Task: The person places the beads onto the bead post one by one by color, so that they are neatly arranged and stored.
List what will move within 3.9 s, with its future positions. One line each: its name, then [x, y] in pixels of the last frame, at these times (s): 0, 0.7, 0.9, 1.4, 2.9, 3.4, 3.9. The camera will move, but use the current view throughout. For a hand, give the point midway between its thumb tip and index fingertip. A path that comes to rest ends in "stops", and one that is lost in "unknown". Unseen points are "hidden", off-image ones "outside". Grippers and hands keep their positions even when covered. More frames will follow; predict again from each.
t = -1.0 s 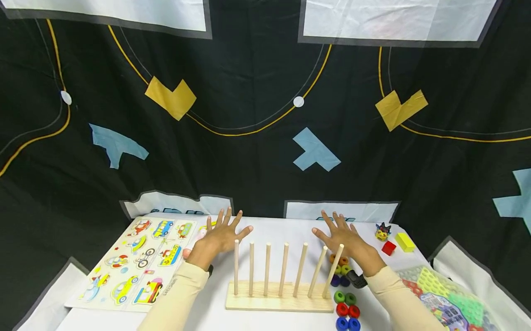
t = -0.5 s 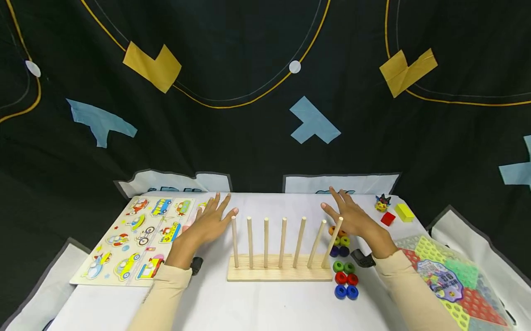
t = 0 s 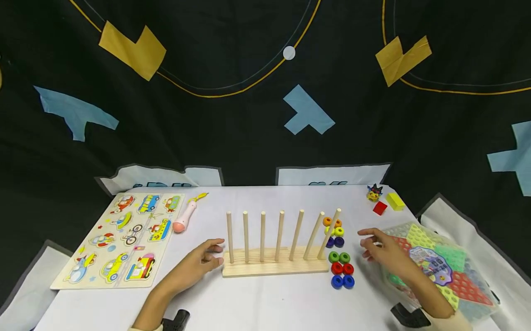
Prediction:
blue wooden bead: [348, 281] [348, 282] [346, 281] [352, 274] [234, 208] [233, 261] [233, 261]
left hand: [218, 247] [223, 259] stops
right hand: [351, 233] [340, 269] [336, 275] [342, 271] [222, 212] [238, 204] [347, 225]

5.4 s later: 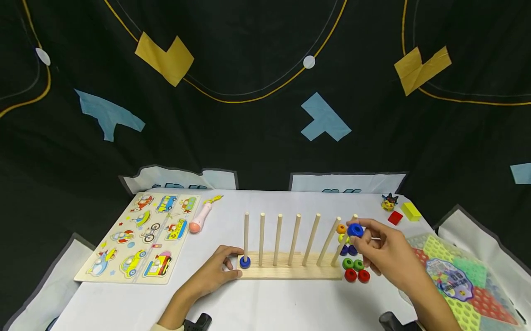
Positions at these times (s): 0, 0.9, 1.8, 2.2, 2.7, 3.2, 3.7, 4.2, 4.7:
blue wooden bead: [355, 231] [249, 210] [246, 258] stops
red wooden bead: [363, 276] [363, 276] [363, 276] [363, 276] [363, 275] [367, 273] [373, 214] [268, 208] [264, 209]
right hand: [339, 233] [238, 214] [312, 197] [366, 234] [354, 268] [356, 269] [360, 214] [261, 210] [254, 211]

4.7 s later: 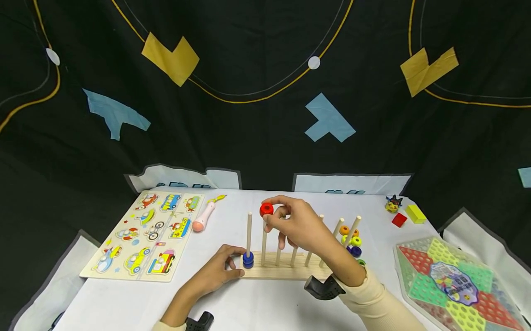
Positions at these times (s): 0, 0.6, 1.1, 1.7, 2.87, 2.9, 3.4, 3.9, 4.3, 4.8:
red wooden bead: [266, 210] [263, 263] stops
red wooden bead: [353, 276] [353, 276] [353, 276] [351, 276] [303, 200] [297, 201] [267, 209] [263, 234] [262, 258] [262, 258]
right hand: [256, 211] [280, 201] [361, 229] [338, 272] [293, 201] [289, 202] [258, 212] [257, 209] [277, 202] [364, 215]

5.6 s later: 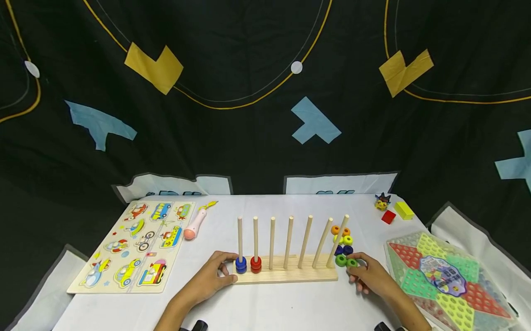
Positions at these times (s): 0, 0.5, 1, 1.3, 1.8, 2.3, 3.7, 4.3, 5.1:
green wooden bead: [352, 264] [363, 249] [359, 202] [305, 204] [273, 215] [273, 217] [270, 266] stops
green wooden bead: [341, 260] [341, 260] [341, 260] [341, 260] [341, 260] [341, 260] [341, 260] [340, 260] [360, 207]
right hand: [339, 260] [351, 247] [344, 202] [294, 206] [262, 218] [262, 218] [343, 242] [330, 257] [347, 207]

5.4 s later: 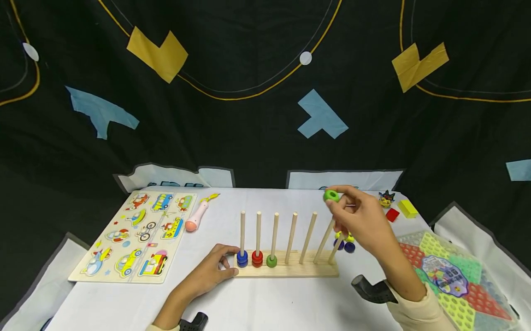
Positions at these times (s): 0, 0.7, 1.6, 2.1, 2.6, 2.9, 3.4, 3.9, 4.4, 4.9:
green wooden bead: [331, 196] [279, 210] [272, 256] stops
purple wooden bead: [349, 247] [349, 247] [349, 247] [349, 247] [349, 247] [350, 248] [356, 239] [367, 203] [310, 206] [297, 212]
right hand: [319, 198] [269, 212] [278, 206] [354, 196] [343, 239] [339, 246] [344, 238] [353, 205] [299, 208] [286, 214]

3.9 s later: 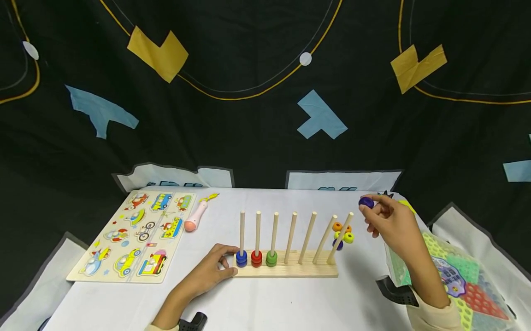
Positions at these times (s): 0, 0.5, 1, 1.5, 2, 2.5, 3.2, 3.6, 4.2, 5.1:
purple wooden bead: [366, 203] [310, 206] [296, 212] [286, 261] stops
purple wooden bead: [339, 245] [339, 245] [339, 245] [339, 245] [339, 245] [339, 245] [340, 245] [351, 232] [346, 199] [296, 213]
right hand: [353, 205] [299, 208] [286, 214] [285, 215] [345, 191] [337, 235] [327, 243] [339, 230] [333, 200] [285, 212]

